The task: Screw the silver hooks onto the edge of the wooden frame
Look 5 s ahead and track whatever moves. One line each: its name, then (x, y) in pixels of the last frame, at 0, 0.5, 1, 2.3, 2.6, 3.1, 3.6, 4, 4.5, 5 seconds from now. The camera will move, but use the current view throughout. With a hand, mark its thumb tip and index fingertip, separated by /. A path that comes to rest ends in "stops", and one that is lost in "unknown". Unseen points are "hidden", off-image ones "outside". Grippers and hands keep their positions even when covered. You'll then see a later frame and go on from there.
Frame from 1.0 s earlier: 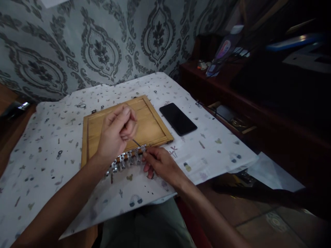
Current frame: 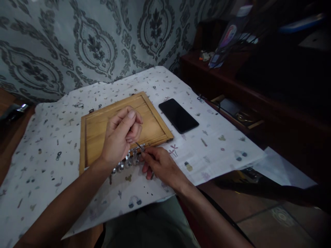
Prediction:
small screwdriver: (136, 143) (138, 144) hidden (135, 140) (137, 145) (138, 146) (139, 146) (140, 146) (136, 146) (130, 147)
left hand: (141, 109)/(139, 125) (142, 111)/(140, 128) (149, 127)/(153, 126) (142, 104)/(141, 116) (145, 112)/(143, 123) (144, 115)/(144, 126) (148, 124)/(153, 130) (153, 121)/(153, 123) (157, 130)/(161, 133) (130, 118)/(131, 121)

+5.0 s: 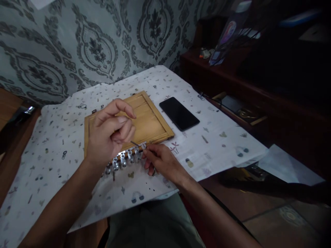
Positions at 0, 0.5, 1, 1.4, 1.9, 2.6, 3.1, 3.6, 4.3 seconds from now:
small screwdriver: (132, 142) (124, 147) (117, 151) (125, 145) (134, 145) (136, 144) (134, 138) stops
left hand: (131, 115)/(132, 118) (121, 124)/(123, 127) (115, 128)/(118, 131) (128, 120)/(130, 122) (141, 123)/(144, 125) (143, 122)/(146, 123) (147, 109)/(143, 115) (146, 102)/(145, 116) (150, 104)/(150, 115)

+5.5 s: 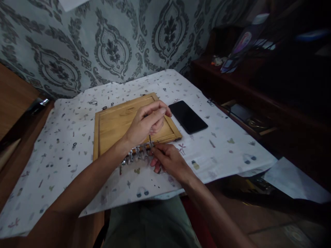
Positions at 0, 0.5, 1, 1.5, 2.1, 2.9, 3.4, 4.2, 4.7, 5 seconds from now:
small screwdriver: (150, 137) (150, 138) (150, 141) (150, 139) (150, 141) (145, 133) (146, 135) (148, 139) stops
left hand: (171, 107)/(169, 117) (172, 108)/(168, 118) (163, 98)/(162, 115) (166, 98)/(164, 115) (178, 108)/(174, 121) (164, 95)/(159, 108) (163, 100)/(158, 112) (158, 103)/(159, 115) (159, 105)/(159, 118) (165, 106)/(162, 114)

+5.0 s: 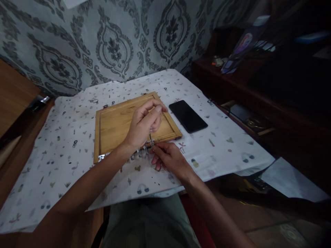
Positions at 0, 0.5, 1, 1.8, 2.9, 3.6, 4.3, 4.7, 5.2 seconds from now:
small screwdriver: (151, 136) (151, 133) (151, 134) (133, 141) (145, 142) (146, 140) (138, 139) (132, 137) (75, 146)
left hand: (167, 104)/(165, 112) (171, 103)/(168, 111) (175, 105)/(171, 114) (142, 110)/(143, 119) (159, 113)/(160, 119) (161, 111)/(162, 120) (160, 113)/(158, 121) (138, 104)/(144, 115) (64, 126)/(75, 128)
right hand: (149, 147)/(150, 154) (149, 146)/(150, 154) (149, 146)/(150, 154) (149, 146)/(150, 154) (150, 147)/(150, 154) (150, 145)/(155, 154) (153, 145)/(152, 147) (155, 145)/(153, 145) (155, 145)/(156, 149)

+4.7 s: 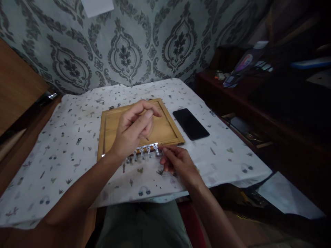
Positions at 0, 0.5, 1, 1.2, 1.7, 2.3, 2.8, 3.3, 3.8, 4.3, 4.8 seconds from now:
small screwdriver: (146, 138) (92, 141) (99, 144) (122, 139) hidden hidden hidden hidden (155, 137) (156, 135) (156, 133)
left hand: (156, 108)/(159, 119) (84, 122)/(93, 125) (93, 121)/(101, 129) (121, 114)/(127, 123) (156, 113)/(160, 122) (164, 116)/(168, 123) (168, 117)/(172, 123) (174, 117)/(178, 123) (172, 109)/(169, 114) (178, 113)/(175, 117) (177, 120)/(178, 121)
right hand: (160, 148)/(157, 148) (160, 148)/(159, 153) (150, 154)/(158, 154) (152, 154)/(158, 155) (154, 154)/(157, 159) stops

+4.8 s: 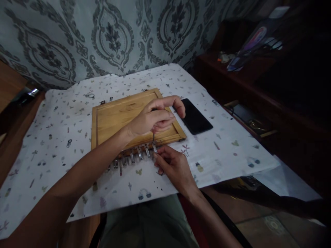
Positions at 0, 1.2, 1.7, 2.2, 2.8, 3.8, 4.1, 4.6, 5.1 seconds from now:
small screwdriver: (154, 134) (133, 148) (140, 147) (150, 144) hidden (156, 143) (156, 138) (156, 136) (156, 134)
left hand: (178, 117)/(180, 118) (148, 117)/(145, 122) (156, 115)/(156, 122) (166, 116)/(169, 121) (180, 119)/(178, 128) (185, 95)/(177, 109) (191, 100)/(182, 113) (198, 102)/(184, 115) (196, 102)/(182, 115)

